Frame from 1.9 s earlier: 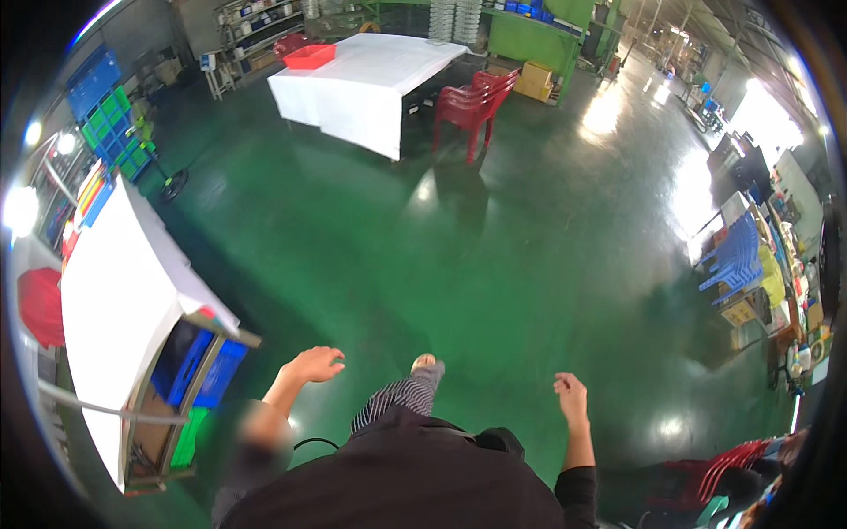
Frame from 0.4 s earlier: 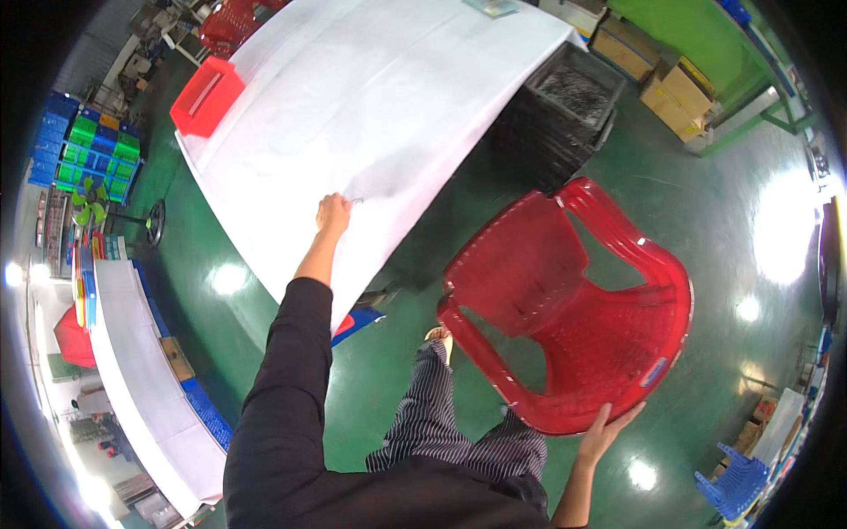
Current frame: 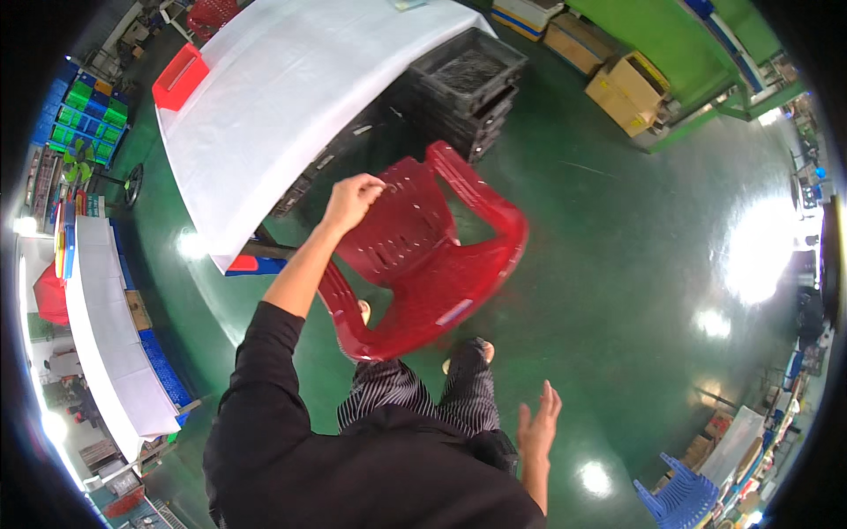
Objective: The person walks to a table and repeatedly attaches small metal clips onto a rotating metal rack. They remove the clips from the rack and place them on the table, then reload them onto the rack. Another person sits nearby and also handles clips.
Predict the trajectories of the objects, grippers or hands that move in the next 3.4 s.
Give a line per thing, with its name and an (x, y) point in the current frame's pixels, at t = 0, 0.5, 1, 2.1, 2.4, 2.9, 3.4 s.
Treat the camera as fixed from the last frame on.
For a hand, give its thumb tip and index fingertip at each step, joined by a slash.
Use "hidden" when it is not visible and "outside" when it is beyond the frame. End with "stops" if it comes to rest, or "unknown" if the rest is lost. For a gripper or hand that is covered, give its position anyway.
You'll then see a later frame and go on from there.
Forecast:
small wire hook: (390, 186) (455, 105) hidden hidden hidden hidden hidden
blue-grey pad: (409, 4) (409, 4) (409, 4) (399, 25) (398, 34) stops
left hand: (379, 189)/(380, 187) (448, 109)/(445, 106) (468, 44)/(462, 47) (393, 39)/(393, 51) (394, 50)/(393, 60) (388, 62)/(388, 74) (406, 97)/(404, 102)
right hand: (525, 408)/(549, 383) (635, 311)/(635, 292) (666, 118)/(661, 110) outside unknown

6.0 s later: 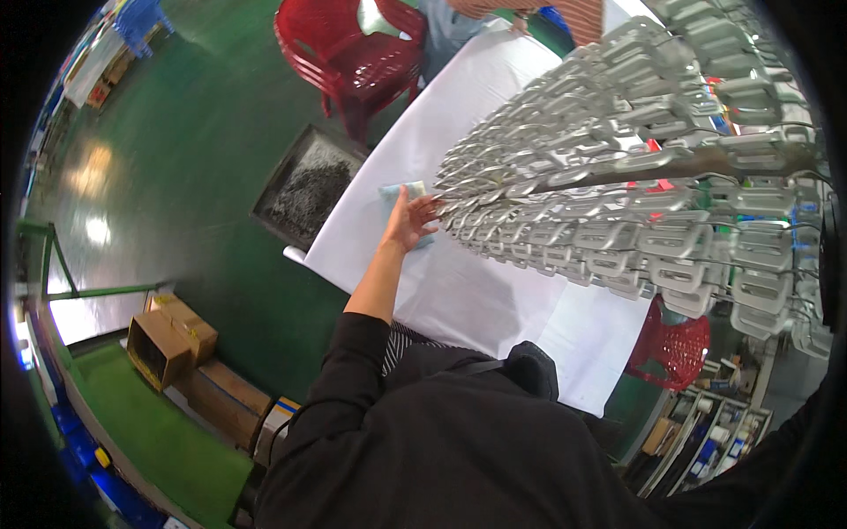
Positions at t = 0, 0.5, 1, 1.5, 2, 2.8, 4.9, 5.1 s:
tall round metal clip rack: (622, 179) (566, 129) (529, 84) (482, 79) (524, 84) (504, 85) (502, 103) (505, 84)
string of metal clips: hidden hidden hidden hidden hidden (772, 250) (617, 170) (625, 193)
left hand: (401, 185)/(436, 196) (358, 209)/(385, 220) (327, 217)/(336, 224) unknown

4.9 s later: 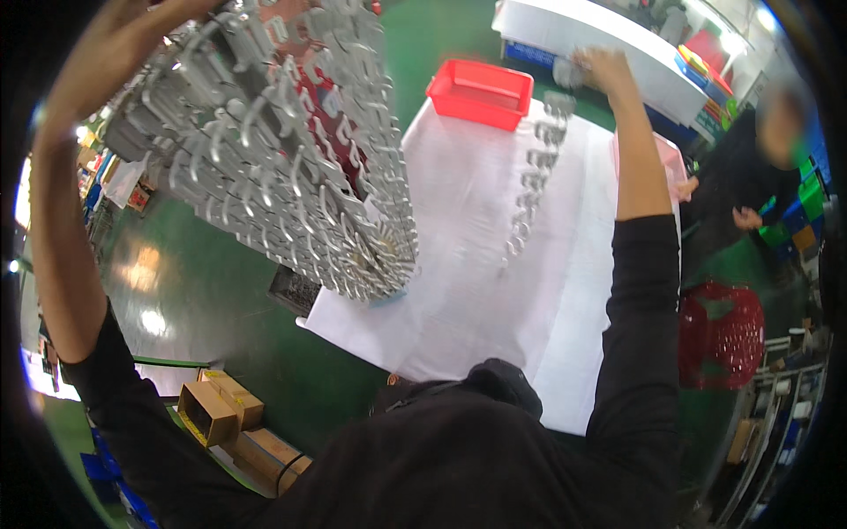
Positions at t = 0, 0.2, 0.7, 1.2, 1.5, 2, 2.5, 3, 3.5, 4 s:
tall round metal clip rack: (298, 165) (267, 148) (252, 153) (235, 145) (249, 143) (277, 142) (251, 130) (271, 148) (253, 148) (258, 152)
string of metal clips: (537, 165) (558, 185) hidden hidden hidden hidden hidden hidden hidden hidden
bunch of strung metal clips: hidden hidden (359, 95) (433, 100) (419, 119) (464, 120) (503, 196) (482, 234) stops
bunch of strung metal clips: hidden hidden hidden hidden hidden hidden hidden (373, 92) (378, 99) (433, 128)
right hand: (577, 65)/(580, 59) (581, 100)/(586, 96) outside outside outside outside (517, 126)/(529, 121) outside outside outside

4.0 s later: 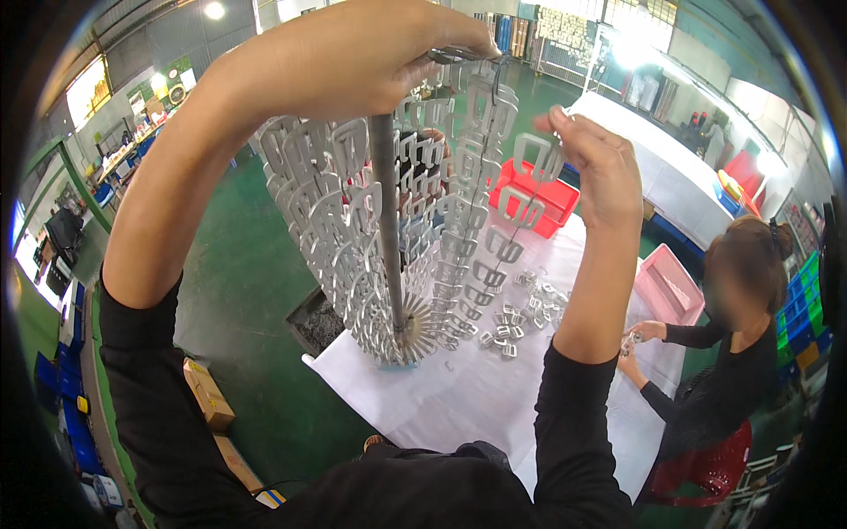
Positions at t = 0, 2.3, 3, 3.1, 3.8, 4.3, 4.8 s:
tall round metal clip rack: (389, 225) (424, 178) (389, 190) (389, 193) (380, 200) (373, 203) (368, 196)
bunch of strung metal clips: (500, 245) (546, 253) hidden hidden hidden hidden hidden
bunch of strung metal clips: hidden hidden (467, 171) (469, 179) (521, 213) (481, 209) (511, 217)
left hand: (430, 66)/(497, 44) (412, 32)/(468, 23) (423, 48)/(467, 37) (411, 46)/(457, 42) (393, 44)/(470, 37) (420, 47)/(430, 45) (405, 46)/(448, 33)
right hand: (553, 113)/(537, 122) (553, 178)/(562, 177) (490, 80)/(490, 72) (475, 67)/(474, 67) (532, 67)/(526, 70) (487, 57)/(479, 59) (546, 80)/(541, 81)

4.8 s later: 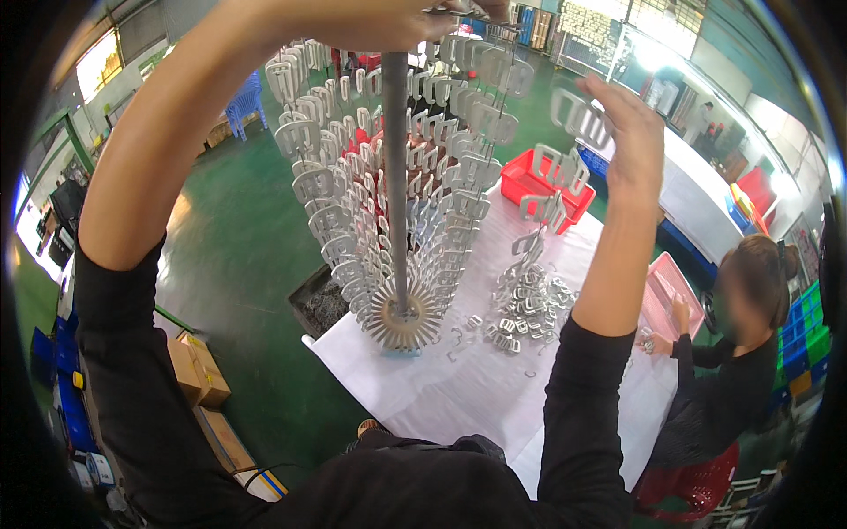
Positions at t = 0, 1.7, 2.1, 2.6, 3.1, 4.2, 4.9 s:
tall round metal clip rack: (396, 185) hidden (413, 193) (402, 202) (401, 211) (415, 212) (414, 207)
bunch of strung metal clips: (540, 218) (574, 296) hidden hidden hidden hidden hidden
bunch of strung metal clips: hidden hidden hidden (513, 198) (530, 223) (544, 253) (542, 279)
right hand: (590, 80)/(584, 80) (607, 258)/(612, 260) (579, 156)/(581, 141) (545, 64)/(528, 72) (509, 60)/(510, 57) (537, 75)/(535, 75) (617, 128)/(610, 127)

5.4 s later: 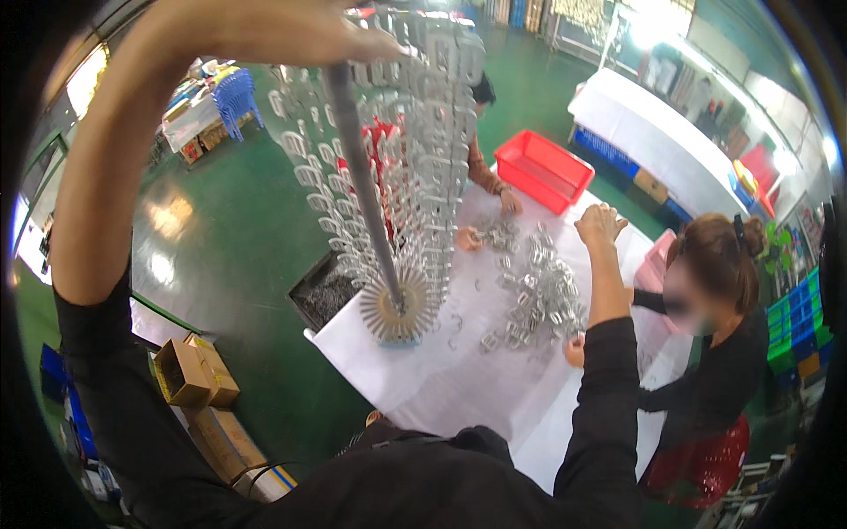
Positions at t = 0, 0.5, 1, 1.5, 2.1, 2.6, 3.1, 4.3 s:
tall round metal clip rack: (361, 185) (345, 189) (328, 209) (328, 205) (355, 197) hidden hidden (334, 201)
bunch of strung metal clips: hidden (439, 167) (471, 206) (462, 208) (466, 193) (476, 242) (532, 207) (506, 300)
left hand: (349, 33)/outside (372, 17)/outside (346, 20)/outside (361, 28)/(395, 24) (373, 30)/(395, 19) unknown
right hand: (580, 217)/(588, 215) (440, 37)/(443, 31) (492, 46)/(485, 46) (511, 47)/(491, 50) (464, 33)/(466, 28) (503, 21)/(487, 18) (567, 113)/(561, 112) (505, 49)/(485, 62)

